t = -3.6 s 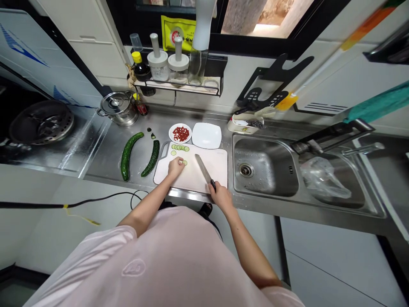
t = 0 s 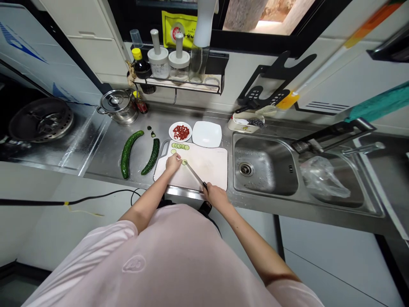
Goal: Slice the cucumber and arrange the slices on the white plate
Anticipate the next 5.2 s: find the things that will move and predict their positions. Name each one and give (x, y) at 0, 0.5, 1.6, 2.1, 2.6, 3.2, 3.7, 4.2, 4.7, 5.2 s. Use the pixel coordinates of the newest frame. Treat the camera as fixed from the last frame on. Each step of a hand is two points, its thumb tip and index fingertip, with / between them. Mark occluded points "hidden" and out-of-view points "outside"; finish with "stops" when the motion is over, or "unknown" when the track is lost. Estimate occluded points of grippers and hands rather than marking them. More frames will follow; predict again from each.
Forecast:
black-handled kitchen knife: (197, 177) (197, 177) (196, 176) (197, 176) (196, 176) (196, 176) (198, 177) (199, 179) (202, 179) (210, 172)
right hand: (204, 188)/(208, 189) (204, 188)/(208, 189) (203, 187)/(207, 188) (203, 187)/(207, 187) (203, 186)/(207, 187) (204, 187)/(207, 188) (205, 190)/(209, 191) (207, 192)/(210, 192) (210, 192)/(214, 193) (213, 184)/(217, 187)

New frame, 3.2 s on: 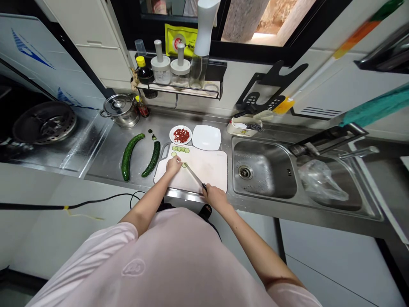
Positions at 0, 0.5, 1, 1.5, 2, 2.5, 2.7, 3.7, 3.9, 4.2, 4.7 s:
black-handled kitchen knife: (196, 178) (198, 180) (199, 181) (202, 181) (210, 175) stops
round cucumber slice: (185, 165) (185, 164) (185, 165) (185, 165) (184, 164) (185, 165) (185, 165) (173, 155) (173, 155) (173, 155) hidden
left hand: (181, 163)/(180, 162) (181, 163)/(180, 161) (181, 164)/(181, 162) (183, 166)/(183, 162) (184, 166)/(184, 163) (183, 164)/(183, 164) (182, 164)/(182, 164) (171, 157)/(173, 154) (171, 157)/(173, 155) (172, 156)/(173, 154) (186, 152)/(187, 147)
right hand: (204, 189)/(207, 190) (205, 192)/(209, 193) (207, 194)/(210, 195) (210, 194)/(214, 195) (213, 187)/(217, 190) stops

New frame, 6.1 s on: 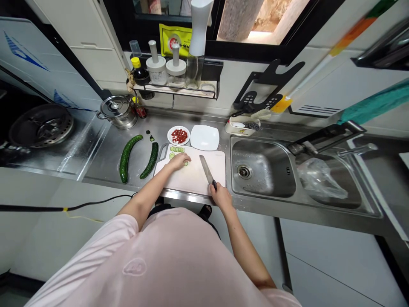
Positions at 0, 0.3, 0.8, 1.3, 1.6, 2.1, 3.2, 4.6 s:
black-handled kitchen knife: (208, 173) (206, 173) (197, 178) (197, 178) (198, 181) (197, 180) stops
left hand: (187, 161)/(190, 161) (182, 161)/(183, 159) stops
right hand: (211, 185)/(215, 187) (210, 186)/(214, 188) (203, 190)/(207, 192) (203, 191)/(207, 192) (204, 193)/(207, 194) (203, 193)/(207, 194) (202, 189)/(205, 190) (202, 188)/(206, 189)

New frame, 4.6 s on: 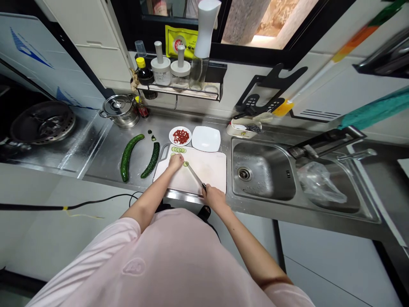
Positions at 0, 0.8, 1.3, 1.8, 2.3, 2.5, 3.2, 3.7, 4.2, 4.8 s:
black-handled kitchen knife: (197, 178) (197, 177) (197, 177) (196, 177) (198, 179) (197, 179) (197, 178) (199, 181) (211, 178) (212, 177)
round cucumber slice: (186, 164) (186, 164) (186, 164) (186, 164) (186, 164) (186, 163) (186, 165) (186, 163) (186, 164) (174, 160)
left hand: (183, 161)/(183, 160) (183, 161)/(184, 161) (183, 162)/(184, 160) (183, 161)/(184, 160) (183, 161)/(184, 160) (183, 162)/(184, 160) (183, 161)/(184, 160) (184, 163)/(185, 160) (184, 163)/(185, 163) (172, 161)/(173, 159)
right hand: (203, 189)/(207, 190) (203, 189)/(206, 190) (203, 189)/(206, 190) (203, 188)/(206, 189) (206, 193)/(209, 194) (204, 191)/(208, 193) (203, 189)/(206, 190) (206, 194)/(210, 195) (215, 191)/(219, 193) (215, 188)/(218, 191)

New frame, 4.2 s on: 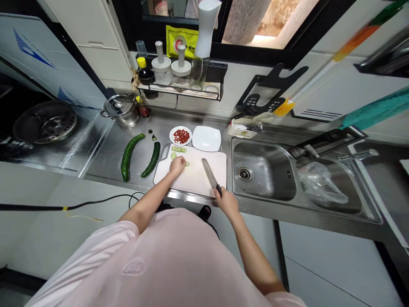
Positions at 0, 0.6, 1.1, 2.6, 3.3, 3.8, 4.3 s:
black-handled kitchen knife: (212, 177) (212, 176) (211, 175) (211, 174) (200, 177) stops
round cucumber slice: (187, 164) (174, 160) (173, 158) hidden hidden hidden hidden
round cucumber slice: (184, 150) (184, 150) (184, 150) (189, 158) (187, 163) stops
left hand: (184, 163)/(185, 163) (172, 160)/(173, 158) (171, 160)/(172, 157) (188, 159)/(190, 157) (184, 160)/(186, 158) stops
right hand: (215, 190)/(219, 193) (215, 188)/(219, 191) (215, 187)/(218, 190) (215, 186)/(218, 190) (205, 189)/(209, 191) stops

